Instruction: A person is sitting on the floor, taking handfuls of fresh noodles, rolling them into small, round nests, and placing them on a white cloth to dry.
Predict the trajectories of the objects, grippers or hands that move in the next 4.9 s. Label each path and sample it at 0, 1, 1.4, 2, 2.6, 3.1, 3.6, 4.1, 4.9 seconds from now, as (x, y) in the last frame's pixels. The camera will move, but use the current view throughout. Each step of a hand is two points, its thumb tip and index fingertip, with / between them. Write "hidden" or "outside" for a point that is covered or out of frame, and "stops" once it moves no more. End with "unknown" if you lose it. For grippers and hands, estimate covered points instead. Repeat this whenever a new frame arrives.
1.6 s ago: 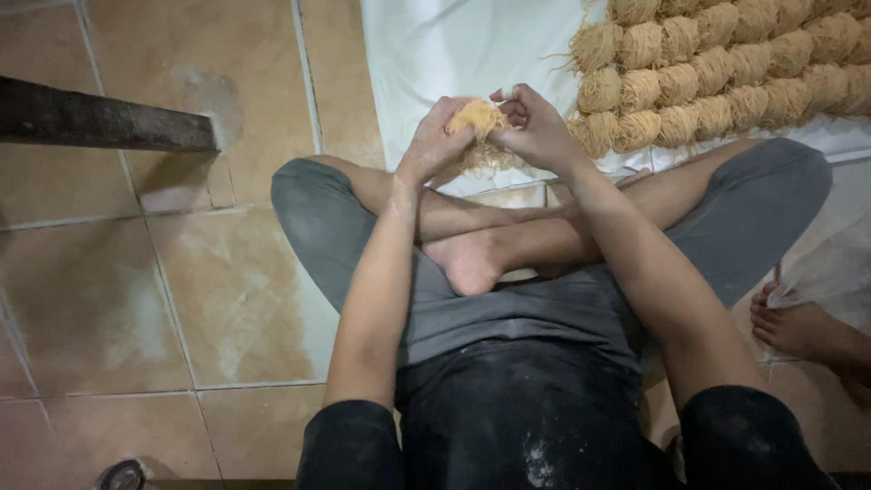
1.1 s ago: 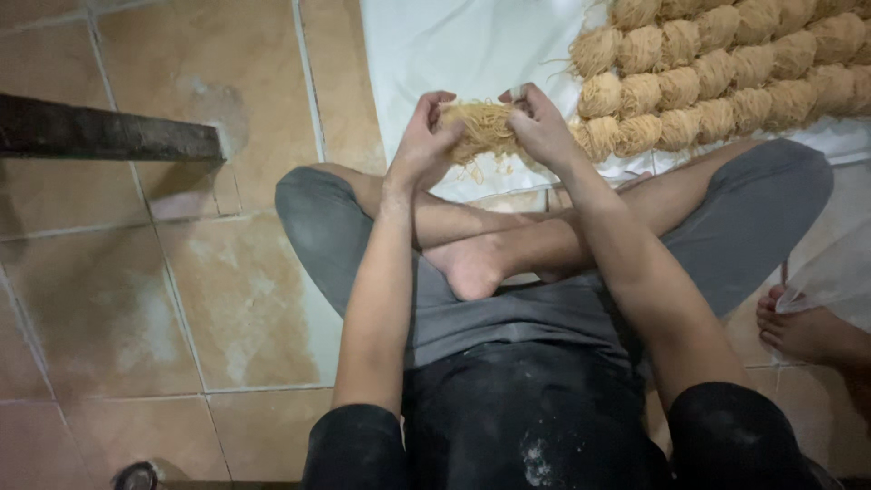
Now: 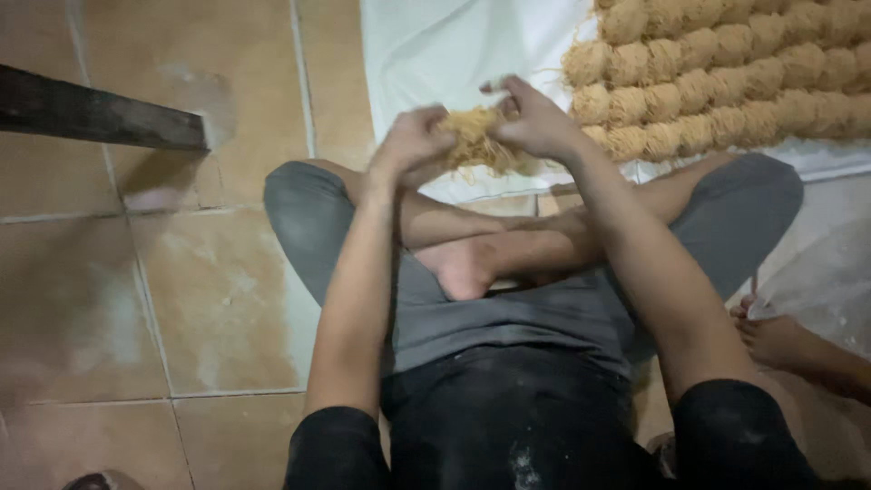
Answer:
bunch of fresh yellow noodles: (474, 135) (469, 119) (471, 123) (463, 63) (360, 72) (365, 85) (448, 88) (460, 83) (424, 79)
left hand: (457, 143)/(453, 142) (464, 146)/(468, 118) (450, 153)/(433, 111) (469, 104)/(483, 86) (375, 46)/(402, 78) (351, 45)/(395, 53) (457, 41)/(480, 51) (495, 107)/(496, 87) (464, 79)/(452, 75)
right hand: (492, 139)/(483, 99) (491, 129)/(468, 82) (493, 110)/(479, 68) (464, 84)/(487, 64) (437, 153)/(463, 113) (498, 133)/(497, 123) (490, 118)/(469, 98) (484, 104)/(475, 68) (481, 152)/(468, 131)

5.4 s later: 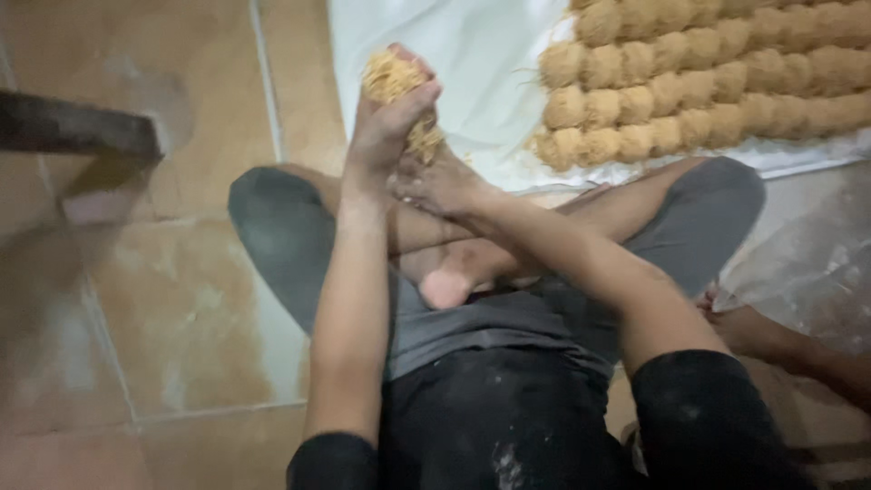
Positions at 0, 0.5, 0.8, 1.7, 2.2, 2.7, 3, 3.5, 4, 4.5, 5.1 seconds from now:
bunch of fresh yellow noodles: (399, 93) (410, 104) (413, 85) (433, 92) (437, 89) (393, 125) (361, 119) (361, 129) (417, 148) (439, 163) (434, 109)
left hand: (440, 90)/(422, 82) (434, 93)/(424, 62) (438, 82)/(424, 83) (434, 24)/(454, 83) (429, 15)/(443, 60) (375, 78)/(404, 102) (340, 85)/(360, 100) (331, 95)/(362, 107) (403, 110)/(423, 118) (444, 106)/(442, 125) (474, 134)/(461, 94)
right hand: (396, 200)/(384, 184) (448, 188)/(445, 183) (464, 177)/(458, 184) (454, 89)/(467, 43) (454, 86)/(458, 79) (407, 118)/(398, 90) (436, 143)/(404, 130) (442, 130)/(443, 128) (431, 150)/(423, 123) (446, 159)/(446, 154) (474, 156)/(470, 105)

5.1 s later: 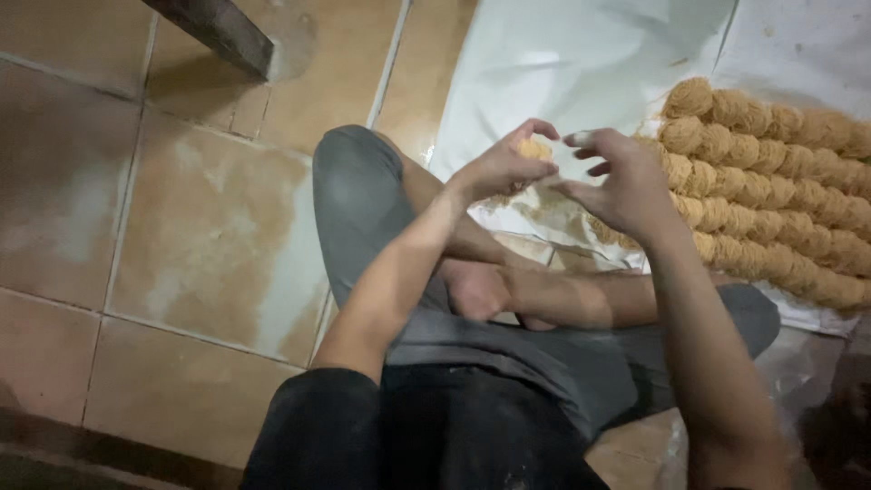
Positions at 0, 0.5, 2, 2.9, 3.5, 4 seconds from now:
bunch of fresh yellow noodles: (533, 152) (526, 172) (514, 156) (498, 169) (508, 191) (586, 129)
left hand: (560, 186)/(560, 150) (538, 147)/(546, 156) (509, 114)/(532, 140) (501, 135)/(522, 166) (518, 168)/(523, 175) (602, 110)/(594, 111)
right hand: (558, 203)/(572, 161) (520, 198)/(531, 170) (511, 188)/(514, 147) (502, 207)/(512, 209) (508, 192)/(510, 177) (592, 206)/(596, 186)

